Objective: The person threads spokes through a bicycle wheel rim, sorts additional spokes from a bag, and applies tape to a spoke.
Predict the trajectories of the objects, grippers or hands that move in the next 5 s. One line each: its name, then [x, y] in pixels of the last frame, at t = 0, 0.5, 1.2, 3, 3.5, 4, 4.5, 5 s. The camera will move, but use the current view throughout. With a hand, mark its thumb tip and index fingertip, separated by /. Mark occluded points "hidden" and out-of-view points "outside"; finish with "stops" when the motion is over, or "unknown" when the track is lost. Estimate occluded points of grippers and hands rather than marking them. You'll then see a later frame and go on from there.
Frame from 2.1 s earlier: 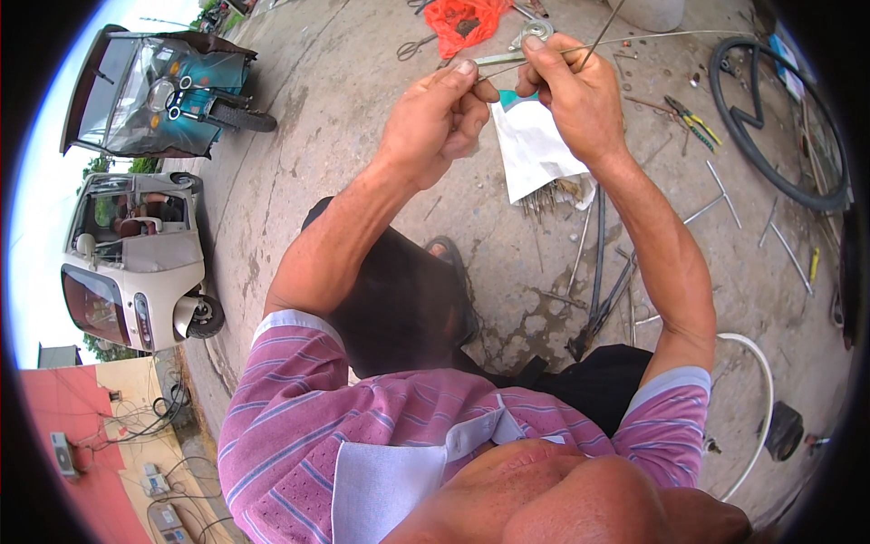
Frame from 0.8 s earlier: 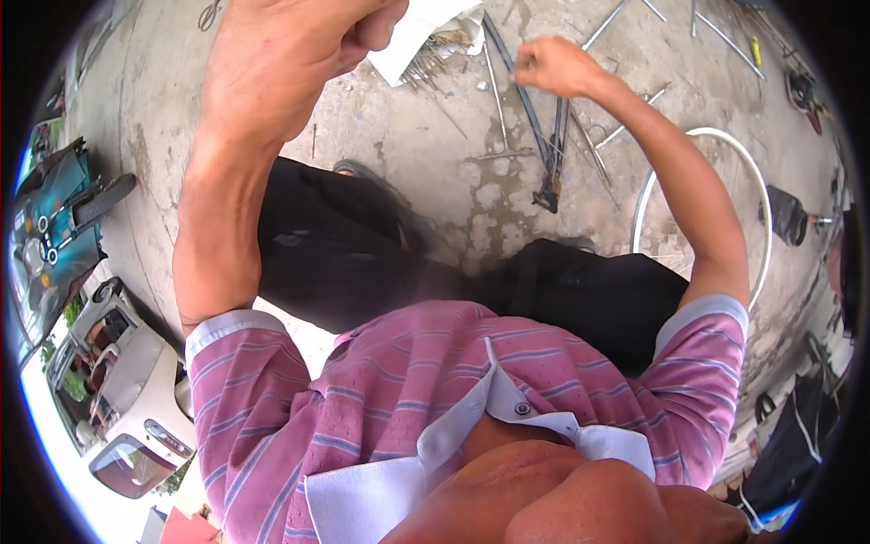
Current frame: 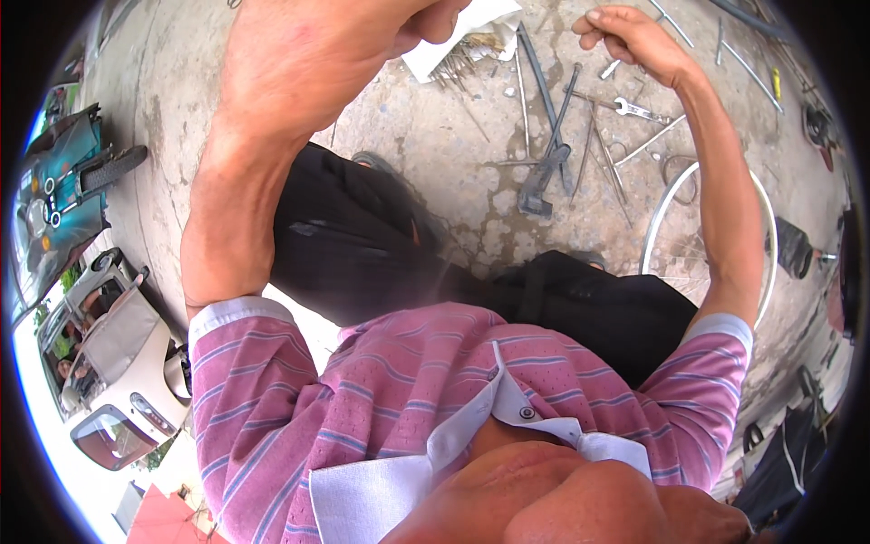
left hand: outside outside outside [435, 2]/outside [464, 11]/[465, 3] [448, 8]/outside [465, 13]/[461, 6] outside
right hand: [586, 20]/[576, 31] [544, 97]/[536, 93] [467, 48]/[467, 54] [471, 53]/[482, 49] [473, 73]/[485, 67] [482, 75]/[487, 60] [476, 65]/[481, 53] [481, 69]/[487, 66]

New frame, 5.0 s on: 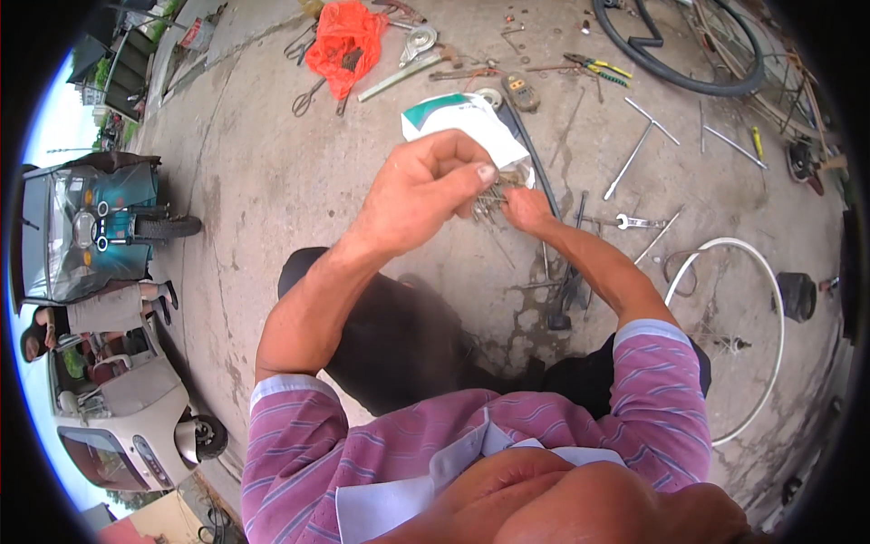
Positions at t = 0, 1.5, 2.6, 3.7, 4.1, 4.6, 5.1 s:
thin metal spoke: hidden hidden [492, 252] [492, 252] [492, 252] [492, 252] [464, 230]
left hand: [492, 171]/[492, 173] [497, 164]/[496, 170] [398, 76]/[416, 84] [417, 94]/[422, 106] [433, 114]/[437, 123] [420, 121]/[425, 127] [410, 135]/[416, 140]
right hand: [508, 204]/[513, 201] [611, 242]/[613, 242] [716, 97]/[707, 106] [581, 213]/[584, 220] [512, 170]/[515, 175] [520, 213]/[526, 221] [499, 238]/[506, 236]

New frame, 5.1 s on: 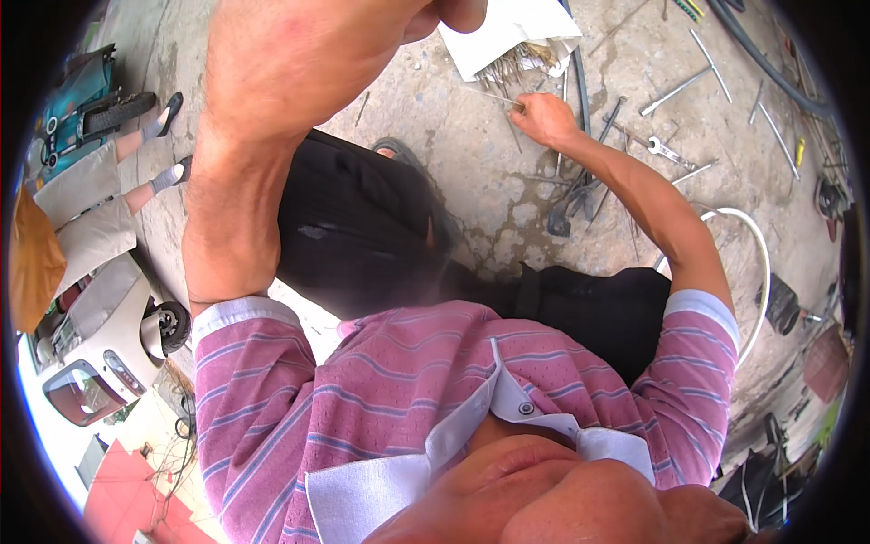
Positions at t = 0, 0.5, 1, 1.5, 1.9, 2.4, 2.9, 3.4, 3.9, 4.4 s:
long metal spoke: hidden hidden hidden hidden hidden outside [746, 18] outside hidden hidden
thin metal spoke: [489, 95] [502, 85] [552, 121] [556, 121] hidden hidden hidden hidden [694, 64] hidden
right hand: [514, 112]/[521, 113] [512, 117]/[522, 118] [552, 115]/[564, 122] [578, 163]/[577, 167] [673, 46]/[650, 50] unknown

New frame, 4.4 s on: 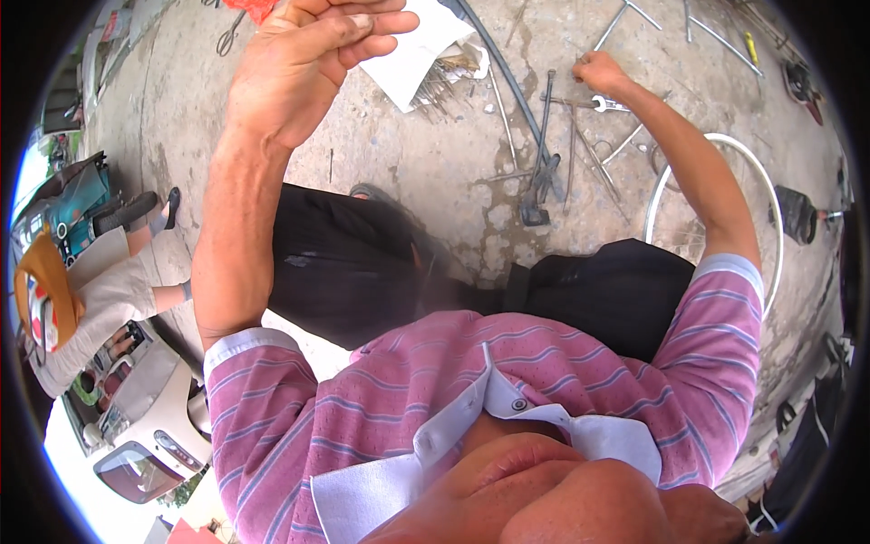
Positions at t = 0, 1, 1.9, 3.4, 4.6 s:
left hand: [360, 11]/outside [287, 67]/[293, 42] [281, 68]/[304, 36] [307, 42]/[321, 5] unknown
right hand: [575, 70]/[581, 74] [474, 91]/[481, 98] [440, 123]/[445, 118] [427, 116]/[427, 110] [463, 109]/[471, 103]

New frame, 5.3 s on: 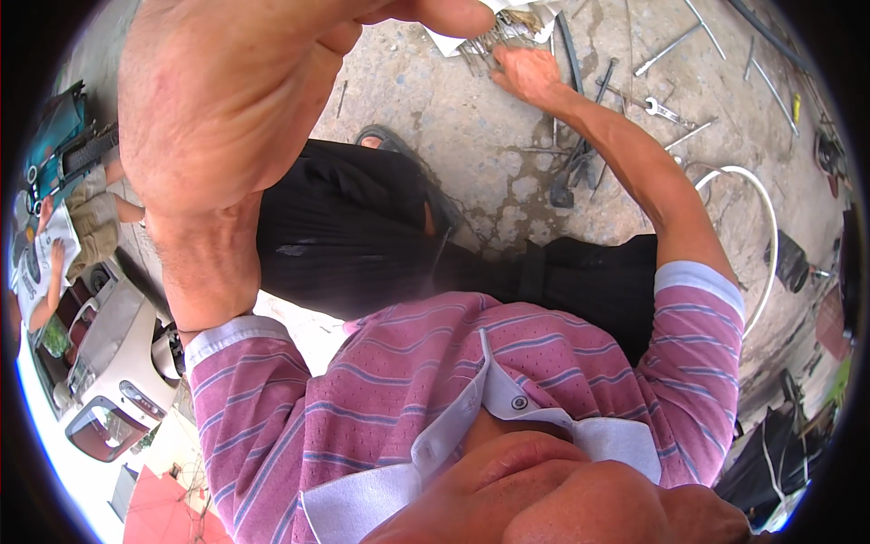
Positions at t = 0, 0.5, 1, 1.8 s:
white and green spoke bag: [500, 19] [511, 18] outside outside
right hand: [497, 70]/[505, 62] [493, 50]/[499, 45] [466, 23]/[462, 44] [499, 13]/[491, 4]

